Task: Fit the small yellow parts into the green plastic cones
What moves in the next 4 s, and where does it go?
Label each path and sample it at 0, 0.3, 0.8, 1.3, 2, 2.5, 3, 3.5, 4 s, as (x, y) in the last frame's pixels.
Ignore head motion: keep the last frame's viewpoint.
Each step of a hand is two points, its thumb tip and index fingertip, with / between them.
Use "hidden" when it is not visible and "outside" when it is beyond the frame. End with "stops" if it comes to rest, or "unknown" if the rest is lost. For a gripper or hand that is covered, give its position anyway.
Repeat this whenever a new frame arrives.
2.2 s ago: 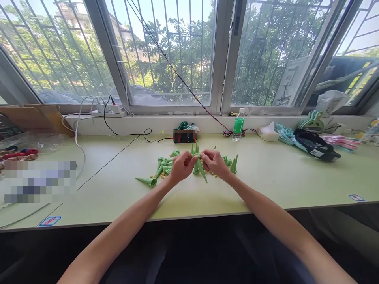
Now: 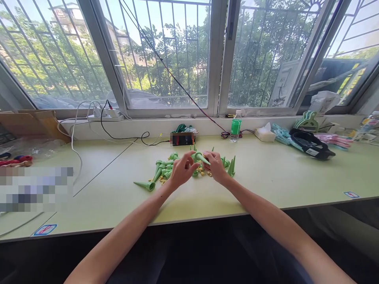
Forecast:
green plastic cone: (201, 159) (199, 160) (197, 162) (196, 157) (199, 159) (200, 162) (200, 160) (197, 162) (195, 163)
left hand: (198, 164)/(196, 155) (197, 162)/(193, 163) (195, 161)/(188, 171) (193, 158)/(187, 170) (200, 168)/(199, 153) (201, 167)/(196, 160) (198, 161)/(188, 170) (194, 158)/(187, 171) (191, 157)/(190, 170)
right hand: (202, 153)/(207, 161) (201, 155)/(207, 164) (199, 157)/(206, 166) (197, 158)/(204, 166) (201, 156)/(208, 163) (199, 157)/(206, 165) (199, 157)/(206, 167) (199, 157)/(203, 168) (198, 156)/(201, 166)

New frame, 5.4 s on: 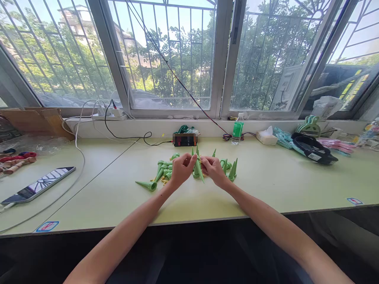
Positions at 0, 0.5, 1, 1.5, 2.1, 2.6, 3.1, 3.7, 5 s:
green plastic cone: (199, 167) (199, 167) (203, 161) (200, 158) (197, 159) (198, 159) (201, 161) (199, 160) (199, 163)
left hand: (196, 156)/(192, 164) (196, 156)/(194, 161) (203, 166)/(199, 158) (199, 160)/(194, 167) (196, 156)/(187, 171) (195, 158)/(192, 165) (201, 166)/(200, 158) (200, 162)/(193, 167) (198, 157)/(194, 156)

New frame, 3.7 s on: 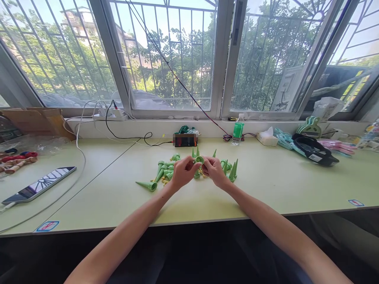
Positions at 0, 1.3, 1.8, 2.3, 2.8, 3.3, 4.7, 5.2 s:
left hand: (200, 162)/(193, 167) (198, 158)/(194, 156) (201, 163)/(199, 157) (201, 160)/(195, 163) (199, 158)/(189, 168) (197, 156)/(188, 168) (198, 159)/(188, 169) (197, 157)/(194, 163)

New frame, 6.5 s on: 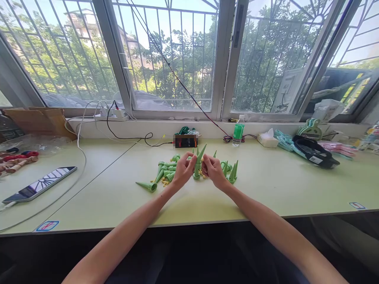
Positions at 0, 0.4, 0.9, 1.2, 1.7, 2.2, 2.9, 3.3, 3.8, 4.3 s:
green plastic cone: (200, 156) (198, 156) (199, 155) (198, 155) (197, 156) (196, 157) (199, 159) (198, 159) (198, 162) (199, 168)
left hand: (197, 157)/(195, 162) (197, 158)/(192, 170) (199, 159)/(190, 170) (198, 159)/(190, 171) (197, 158)/(193, 171) (196, 157)/(190, 171) (193, 156)/(192, 169) (198, 160)/(192, 167) (199, 159)/(196, 170) (199, 159)/(198, 159)
right hand: (204, 155)/(206, 167) (202, 156)/(205, 168) (201, 158)/(203, 169) (200, 159)/(202, 169) (199, 161)/(202, 166) (198, 162)/(202, 164) (204, 155)/(205, 167) (203, 156)/(207, 170) (202, 158)/(206, 170) (202, 159)/(205, 169)

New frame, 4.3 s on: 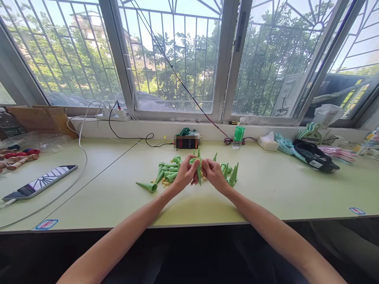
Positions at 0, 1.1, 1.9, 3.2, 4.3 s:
green plastic cone: (199, 170) (197, 169) (200, 157) (198, 158) (198, 162)
left hand: (200, 161)/(199, 161) (196, 157)/(195, 158) (198, 160)/(192, 169) (197, 159)/(193, 171) (196, 160)/(189, 171)

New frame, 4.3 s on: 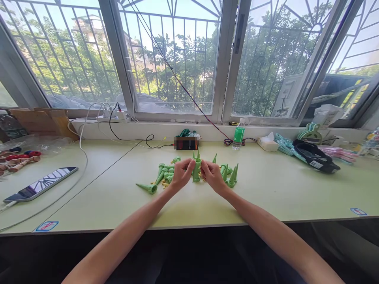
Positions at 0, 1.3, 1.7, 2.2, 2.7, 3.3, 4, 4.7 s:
green plastic cone: (198, 163) (198, 170) (198, 171) (197, 171) (196, 170) (196, 166) (201, 158) (200, 159)
left hand: (196, 161)/(189, 172) (198, 161)/(191, 173) (197, 160)/(190, 174) (196, 159)/(190, 174) (195, 158)/(189, 173) (193, 156)/(190, 174) (199, 162)/(199, 163) (200, 162)/(200, 163)

